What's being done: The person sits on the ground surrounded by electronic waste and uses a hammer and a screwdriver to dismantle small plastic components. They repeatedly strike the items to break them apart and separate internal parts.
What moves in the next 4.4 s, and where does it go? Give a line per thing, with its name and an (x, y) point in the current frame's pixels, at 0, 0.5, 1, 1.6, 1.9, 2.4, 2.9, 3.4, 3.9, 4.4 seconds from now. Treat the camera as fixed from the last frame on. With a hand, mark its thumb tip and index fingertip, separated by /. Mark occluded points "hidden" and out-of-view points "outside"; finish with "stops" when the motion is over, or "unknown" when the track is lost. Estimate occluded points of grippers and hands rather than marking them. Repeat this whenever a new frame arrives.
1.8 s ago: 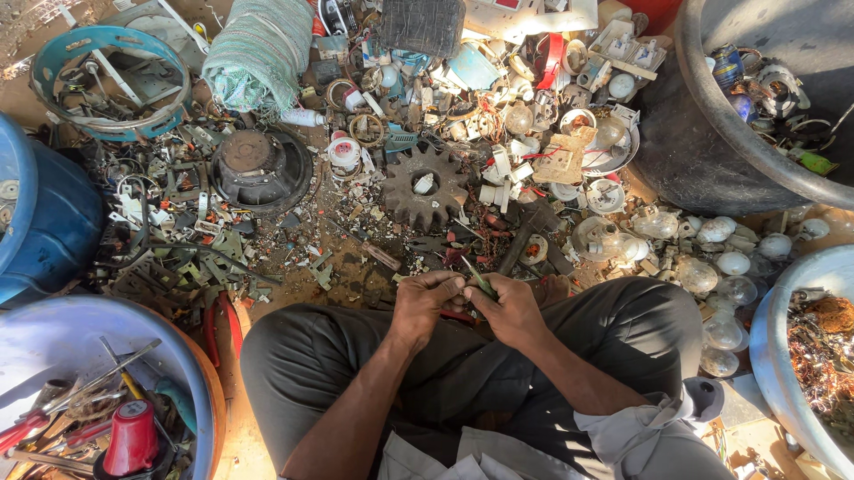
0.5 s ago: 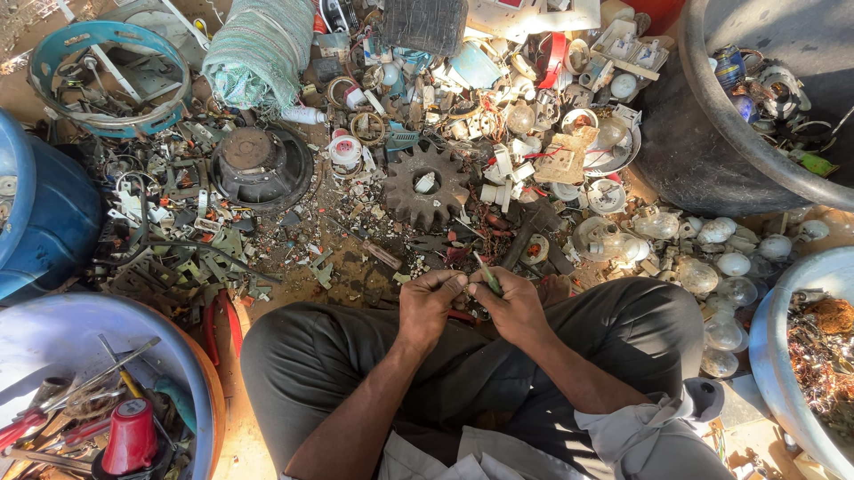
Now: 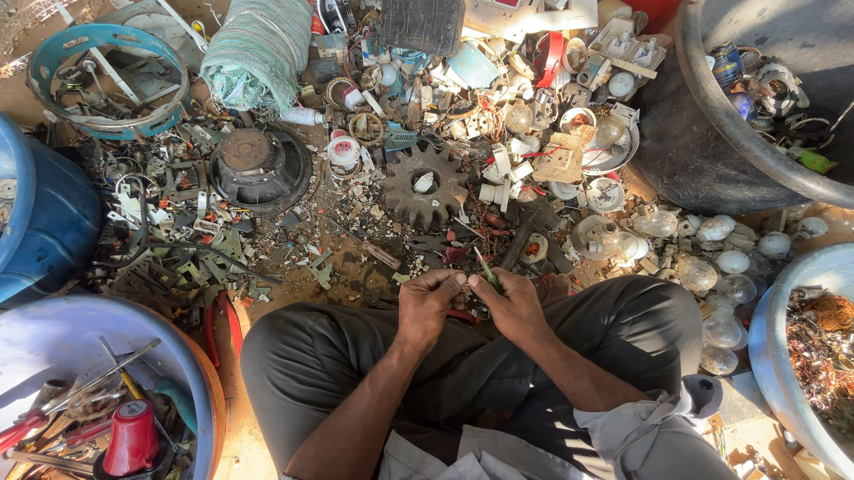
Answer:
green-handled screwdriver: (487, 271) (485, 274) (488, 266) (487, 269) (488, 268) (491, 260) (504, 256) (507, 287) (551, 261) (573, 240)
small brass contact pieces: hidden hidden (459, 277) (464, 279) (462, 277) (466, 283) (453, 293) (481, 295) (511, 266) (532, 240)
left hand: (461, 277)/(464, 275) (460, 278)/(465, 276) (456, 274)/(464, 273) (453, 277)/(462, 269) (447, 273)/(458, 269) (447, 270)/(458, 271) (429, 258)/(469, 272) (410, 258)/(460, 248) (311, 247)/(342, 244) (390, 250)/(388, 257)
right hand: (474, 281)/(473, 287) (472, 286)/(470, 285) (475, 284)/(474, 282) (475, 284)/(474, 281) (477, 281)/(475, 282) (479, 281)/(479, 285) (491, 275)/(480, 270) (499, 274)/(475, 271) (551, 251)/(517, 235) (580, 228)/(552, 212)

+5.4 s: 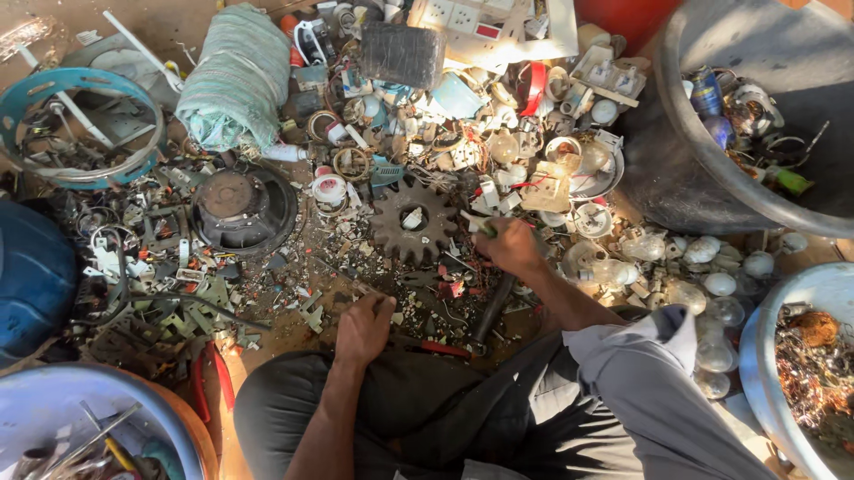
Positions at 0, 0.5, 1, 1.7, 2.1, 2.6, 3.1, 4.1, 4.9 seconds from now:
screwdriver with worn brown handle: (363, 289) (363, 289) (363, 289) (368, 309) (376, 316) (463, 303) (424, 324) (408, 356) (410, 354)
left hand: (391, 300)/(386, 299) (378, 298)/(374, 298) (278, 300)/(281, 294) (275, 299)/(268, 294) (230, 313)/(221, 311) (353, 268)/(358, 244) (338, 262)/(332, 239) (363, 248)/(340, 209) (334, 265)/(303, 238)
right hand: (480, 238)/(488, 235) (447, 315)/(447, 305) (428, 318)/(432, 306) (370, 319)/(376, 306) (383, 331)/(386, 317) (473, 323)/(473, 315) (436, 338)/(437, 334) (421, 359)/(425, 356) (424, 369)/(425, 353)

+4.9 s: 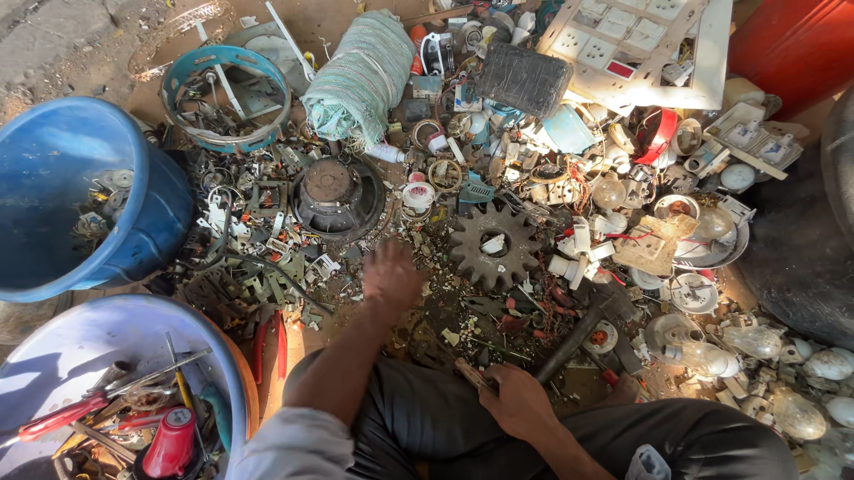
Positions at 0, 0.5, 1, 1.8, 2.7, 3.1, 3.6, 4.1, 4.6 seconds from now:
screwdriver with worn brown handle: (470, 373) (468, 369) (471, 370) (491, 341) stops
metal hammer: (582, 331) (582, 331) (582, 331) (624, 321) (511, 265) (514, 257) (507, 264) stops
left hand: (419, 268)/(398, 235) (401, 264)/(393, 230) (401, 227)/(403, 231) (427, 252)/(432, 252) (453, 247)/(458, 243) (465, 255)/(465, 255) (470, 251)/(470, 250) (460, 251)/(468, 244) (461, 252)/(465, 241)
right hand: (482, 394)/(486, 379) (482, 387)/(486, 376) (487, 387)/(490, 372) (616, 312)/(610, 316) (508, 300)/(518, 283) (505, 287)/(517, 267) (505, 295)/(522, 271) stops

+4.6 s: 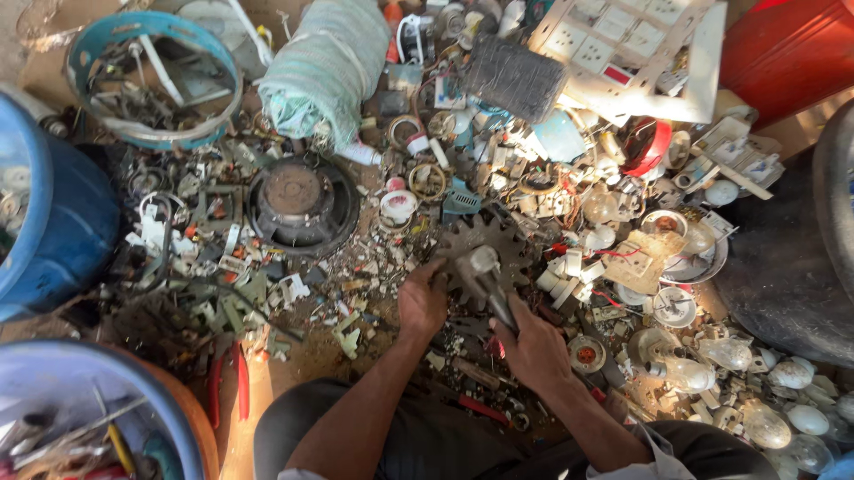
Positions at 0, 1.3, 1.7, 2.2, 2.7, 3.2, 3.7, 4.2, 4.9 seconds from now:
metal hammer: (491, 285) (482, 415) stops
small white switch piece: (484, 255) (484, 255) (484, 255) (486, 260) (487, 294) (495, 327) (453, 311) (460, 323) (482, 307)
bunch of white socket pieces: (574, 264) (574, 264) (574, 264) (574, 264) (574, 264) (574, 264) (586, 250) (692, 268) (514, 335)
left hand: (439, 273)/(443, 260) (470, 300)/(467, 291) (482, 308)/(475, 301) (453, 282)/(449, 271) (488, 310)/(490, 294) (503, 367)/(506, 329) (481, 302)/(477, 301) (486, 306)/(490, 311) (514, 325)/(504, 306)
right hand: (496, 323)/(510, 292) outside (830, 455)/(833, 450) (507, 275)/(508, 263) (500, 344)/(509, 337) (518, 361)/(512, 341) (585, 260)/(614, 252) (742, 275)/(712, 252) (561, 295)/(555, 274)

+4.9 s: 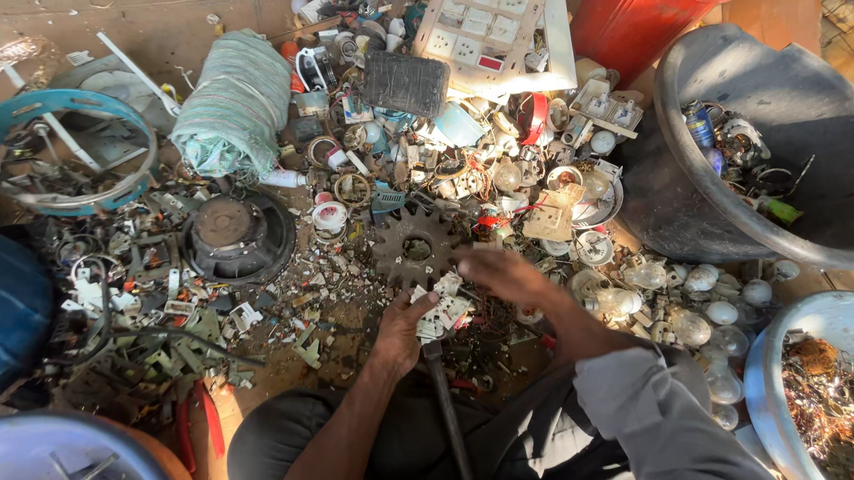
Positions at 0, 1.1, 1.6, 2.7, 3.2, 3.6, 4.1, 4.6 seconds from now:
small white switch piece: (422, 297) (407, 330) (385, 396) hidden hidden hidden hidden hidden
bunch of white socket pieces: (446, 309) (421, 359) (404, 428) hidden hidden hidden hidden hidden
white bulb holder with neck: (484, 257) (484, 257) (484, 257) (484, 257) (484, 257) (480, 257) (377, 327) (399, 352)
round white holder base with orange centre: (528, 311) (528, 311) (528, 311) (528, 311) (528, 311) (528, 311) (528, 311) (517, 275)
left hand: (433, 295)/(427, 285) (393, 336)/(429, 315) (371, 410)/(403, 371) unknown
right hand: (472, 261)/(468, 246) (475, 307)/(466, 304) (436, 387)/(417, 372) (441, 351)/(435, 322) (552, 263)/(551, 247) (483, 263)/(496, 254) (406, 337)/(403, 328) (521, 279)/(525, 272)

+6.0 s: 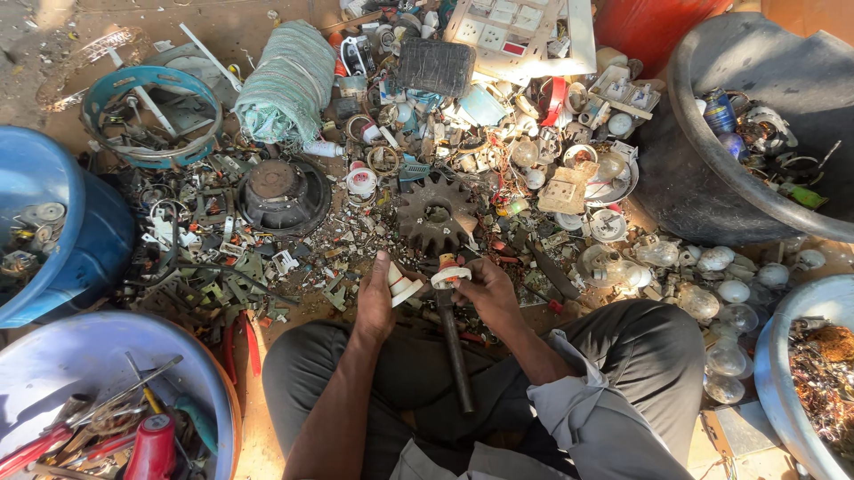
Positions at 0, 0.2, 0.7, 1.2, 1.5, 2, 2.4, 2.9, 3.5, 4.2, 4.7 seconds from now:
white bulb holder with neck: (400, 284) (394, 284) (399, 285) (436, 282) (459, 299) (446, 283) (443, 282) (445, 270) (434, 270) stops
round white holder base with orange centre: (451, 275) (448, 270) (445, 272) (452, 287) (462, 305) (444, 304) (431, 284) (434, 270) (421, 270) stops
left hand: (382, 253)/(403, 269) (368, 254)/(392, 268) (384, 262)/(393, 263) (443, 281)/(437, 269) (447, 289)/(441, 285) (435, 279)/(438, 276) (451, 284)/(431, 253) (440, 280)/(438, 268) (428, 278)/(425, 277) stops
right hand: (459, 279)/(462, 273) (457, 278)/(460, 273) (454, 279)/(458, 276) (471, 275)/(468, 263) (460, 276)/(449, 282) (438, 297)/(442, 275) (450, 283)/(444, 279) (460, 267)/(447, 279) (452, 288)/(449, 271) (454, 281)/(453, 267) (463, 282)/(463, 269)

